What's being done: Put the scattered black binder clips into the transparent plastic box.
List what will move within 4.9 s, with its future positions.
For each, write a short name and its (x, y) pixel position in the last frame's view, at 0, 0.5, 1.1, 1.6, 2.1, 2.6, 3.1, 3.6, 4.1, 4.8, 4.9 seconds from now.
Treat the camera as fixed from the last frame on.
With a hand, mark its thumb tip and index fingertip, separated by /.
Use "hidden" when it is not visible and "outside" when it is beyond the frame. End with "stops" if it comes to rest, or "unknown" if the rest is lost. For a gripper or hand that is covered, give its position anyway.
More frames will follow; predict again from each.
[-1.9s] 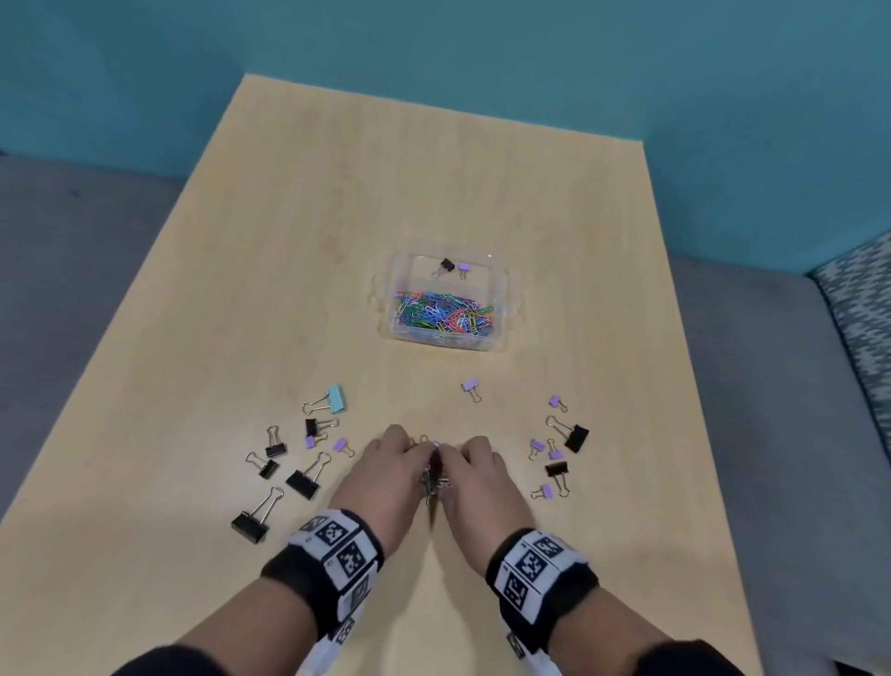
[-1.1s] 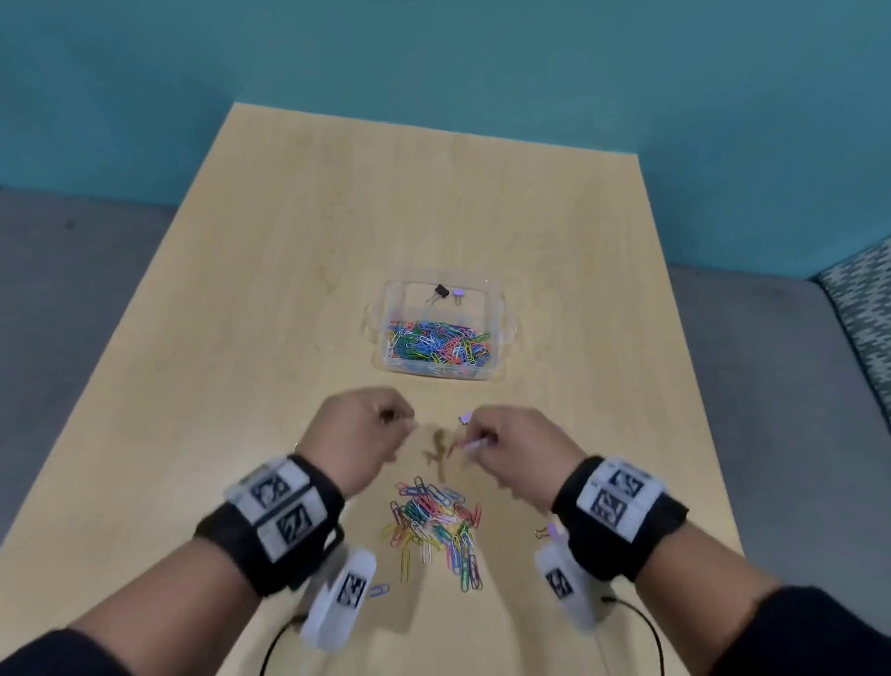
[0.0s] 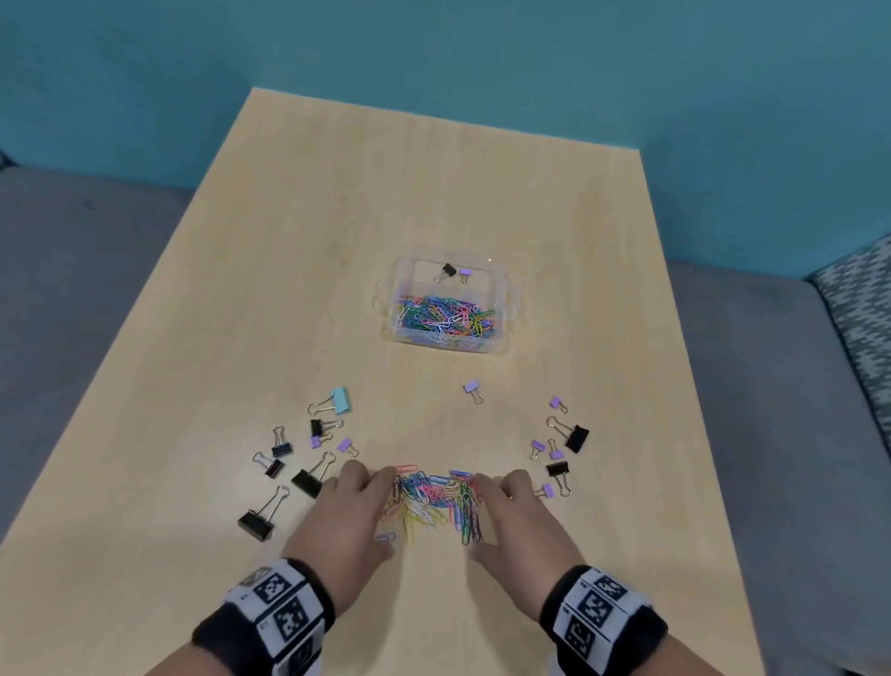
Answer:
bunch of colorful paper clips: (436, 499) (438, 484) (437, 475) (437, 475) (432, 495) (435, 478) (442, 472) (439, 477) (439, 477) (438, 490) (436, 483)
left hand: (393, 545)/(400, 473) (403, 493)/(411, 488) (409, 362)/(414, 364) (405, 391)/(418, 391) (400, 496)/(409, 487) (421, 487)/(428, 468) (421, 456)/(412, 465) (434, 301)/(429, 305) (407, 444)/(430, 442) (416, 503)/(419, 471) (411, 487)/(416, 480)
right hand: (477, 544)/(468, 481) (458, 478)/(465, 477) (481, 367)/(489, 366) (485, 406)/(463, 400) (474, 497)/(449, 480) (448, 492)/(441, 470) (457, 462)/(459, 465) (482, 310)/(483, 310) (468, 445)/(441, 425) (451, 501)/(446, 470) (457, 485)/(448, 475)

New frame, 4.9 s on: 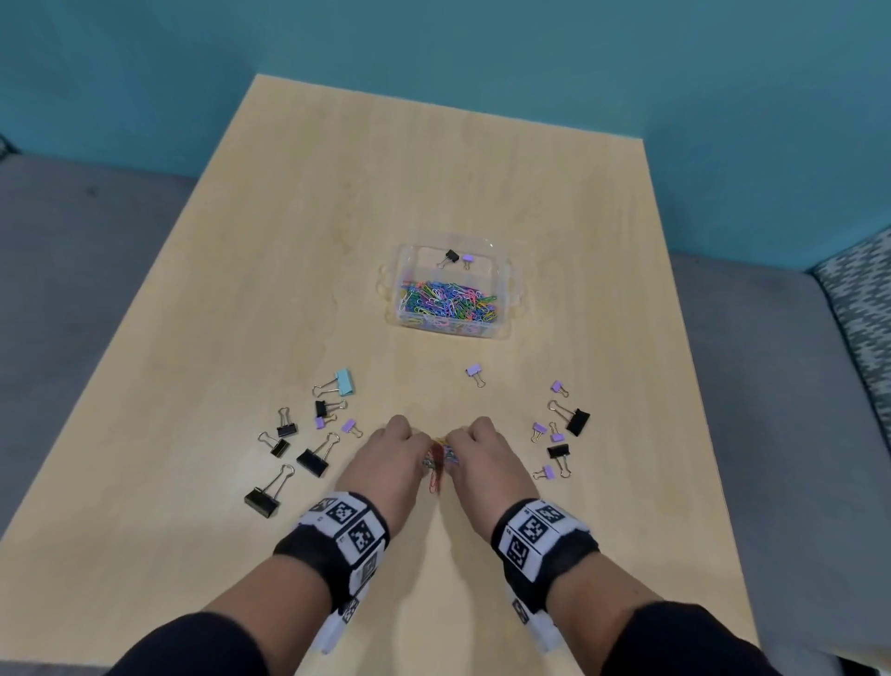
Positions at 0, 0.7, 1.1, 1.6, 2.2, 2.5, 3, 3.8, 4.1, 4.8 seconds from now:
bunch of colorful paper clips: (439, 463) (442, 455) (442, 455) (436, 458) (439, 490) (441, 471) (439, 464) (439, 464) (438, 480) (449, 450)
left hand: (414, 467)/(419, 460) (426, 407)/(422, 411) (438, 284)/(438, 280) (410, 457)/(421, 452) (411, 493)/(420, 456) (407, 461)/(417, 462) (409, 422)/(419, 423) (408, 432)/(421, 418) (422, 482)/(424, 471) (425, 455)/(434, 451)
right hand: (460, 465)/(450, 455) (473, 424)/(473, 422) (482, 281)/(484, 276) (468, 460)/(442, 446) (463, 493)/(454, 465) (468, 466)/(460, 461) (482, 425)/(475, 433) (490, 430)/(466, 416) (476, 488)/(457, 476) (468, 456)/(460, 452)

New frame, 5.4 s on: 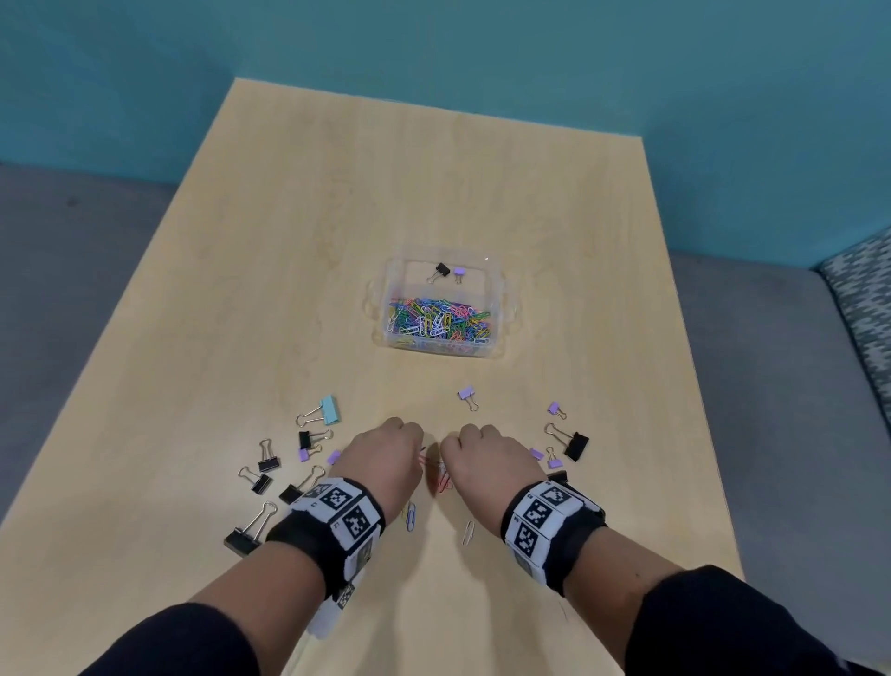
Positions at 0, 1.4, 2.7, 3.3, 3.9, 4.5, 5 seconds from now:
bunch of colorful paper clips: (436, 470) (433, 494) stops
left hand: (402, 452)/(405, 456) (402, 505)/(394, 485) (409, 461)/(421, 463) (409, 476)/(426, 477) (426, 302)/(421, 302) (394, 509)/(416, 466) (410, 468)/(404, 471)
right hand: (494, 478)/(477, 476) (489, 513)/(473, 498) (460, 459)/(451, 459) (477, 474)/(460, 468) (477, 311)/(475, 305) (470, 505)/(466, 470) (464, 472)/(464, 474)

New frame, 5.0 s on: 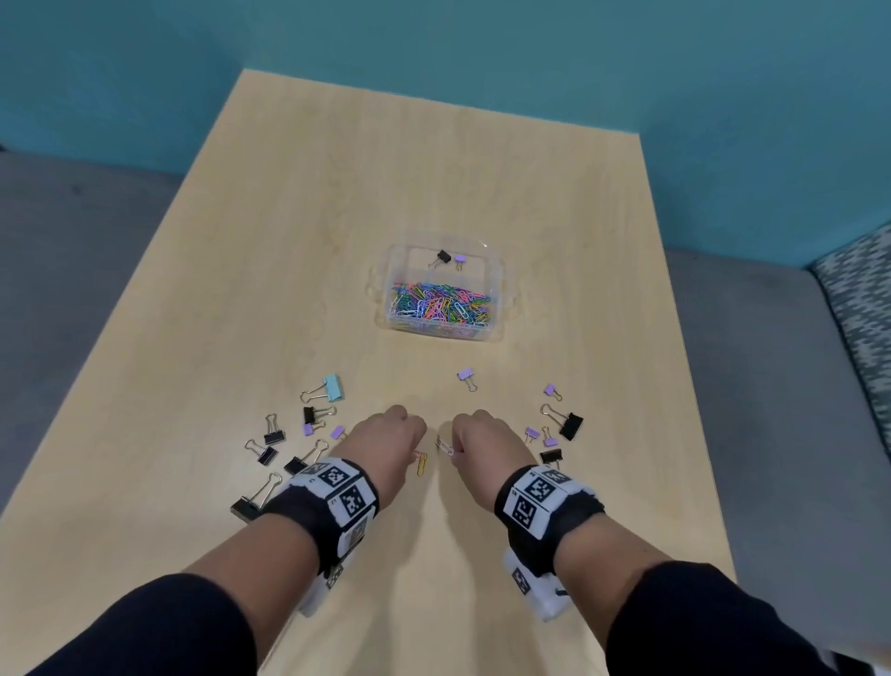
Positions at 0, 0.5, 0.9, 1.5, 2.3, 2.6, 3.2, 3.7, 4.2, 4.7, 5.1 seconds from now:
medium black binder clip: (309, 414) (309, 414) (309, 414) (309, 414) (309, 414) (309, 414) (309, 414) (309, 414) (309, 414) (335, 360) (356, 317)
left hand: (410, 444)/(404, 447) (393, 455)/(408, 451) (372, 444)/(386, 449) (383, 489)/(401, 476) (417, 456)/(426, 459) (423, 471)/(431, 472) (408, 295)/(411, 288) (349, 395)/(342, 383) (270, 370)/(273, 371) (339, 425)/(316, 416) (329, 417)/(317, 413)
right hand: (462, 449)/(462, 450) (472, 452)/(463, 454) (465, 444)/(452, 435) (456, 444)/(448, 441) (489, 457)/(478, 453) (500, 451)/(490, 448) (491, 298)/(487, 294) (468, 390)/(458, 378) (574, 370)/(558, 372) (544, 387)/(551, 385) (557, 385)/(561, 379)

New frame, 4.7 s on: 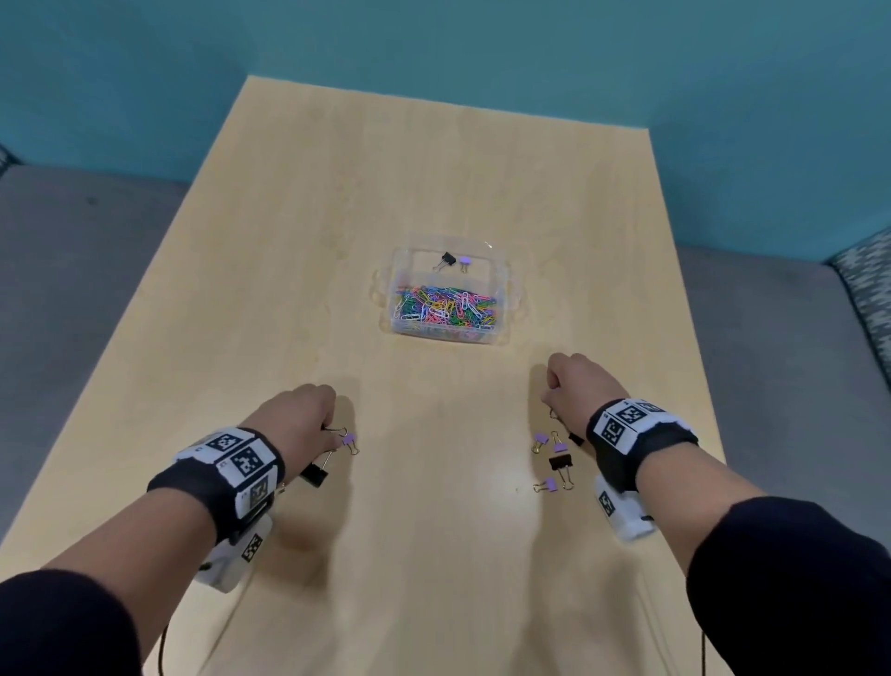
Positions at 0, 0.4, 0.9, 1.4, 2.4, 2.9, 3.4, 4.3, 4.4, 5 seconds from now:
large black binder clip: (256, 518) (256, 518) (256, 518) (256, 518) (256, 518) (250, 518) (254, 447) hidden hidden hidden
medium black binder clip: (340, 366) (360, 322) (384, 269) hidden hidden hidden hidden hidden hidden hidden
large black binder clip: (576, 438) (576, 438) (576, 438) (587, 431) (610, 417) (617, 423) (626, 429) (469, 268) stops
medium black binder clip: (560, 461) (560, 461) (560, 461) (560, 461) (560, 461) (564, 455) (603, 425) hidden hidden hidden
left hand: (343, 431)/(320, 423) (333, 423)/(321, 420) (396, 249)/(391, 249) (349, 242)/(350, 246) (254, 433)/(257, 433) (289, 520)/(241, 501) (270, 450)/(240, 474) (403, 248)/(414, 236) (349, 285)/(357, 281) (338, 468)/(311, 462)
right hand: (552, 390)/(559, 389) (565, 389)/(569, 383) (511, 248)/(505, 256) (517, 256)/(514, 253) (610, 415)/(599, 403) (546, 466)/(577, 462) (602, 405)/(603, 411) (489, 252)/(487, 247) (513, 300)/(511, 294) (559, 496)/(549, 495)

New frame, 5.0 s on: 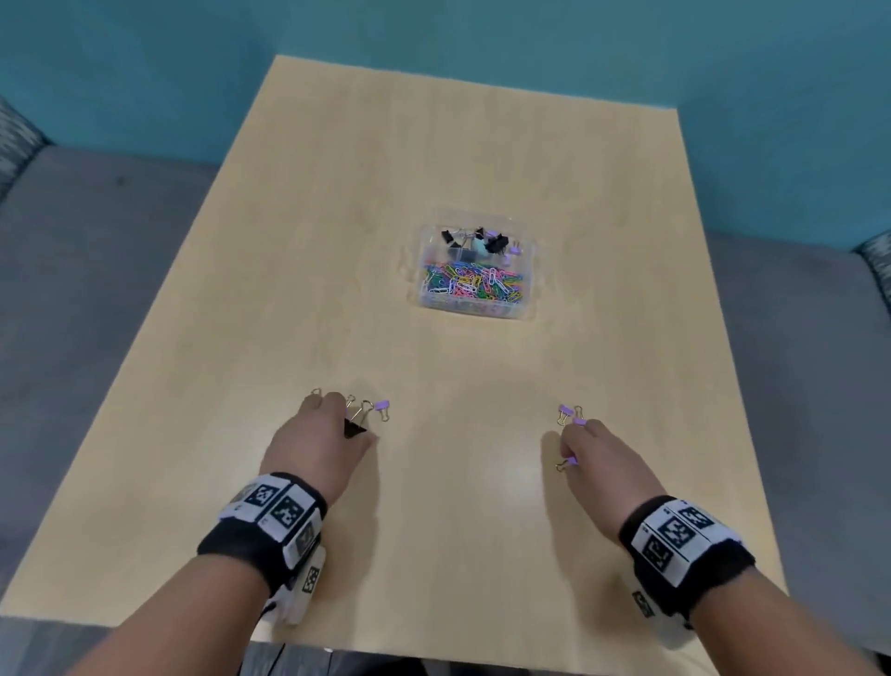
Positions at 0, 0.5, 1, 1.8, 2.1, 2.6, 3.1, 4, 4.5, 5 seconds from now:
large black binder clip: (354, 426) (340, 420) (313, 398) hidden hidden hidden (455, 236) stops
left hand: (370, 433)/(344, 426) (336, 430)/(342, 422) (342, 397)/(314, 391) (347, 407)/(330, 402) (335, 413)/(338, 408) (382, 268)/(377, 272) (413, 224)/(413, 224) (350, 406)/(357, 405) (372, 394)/(372, 403) (388, 402)/(398, 389)
right hand: (585, 465)/(575, 464) (611, 448)/(605, 432) (568, 411)/(597, 409) (577, 406)/(585, 410) (587, 411)/(586, 407) (596, 305)/(599, 299) (532, 238)/(523, 236) (564, 427)/(556, 423) (564, 420)/(558, 416) (538, 284)/(530, 276)

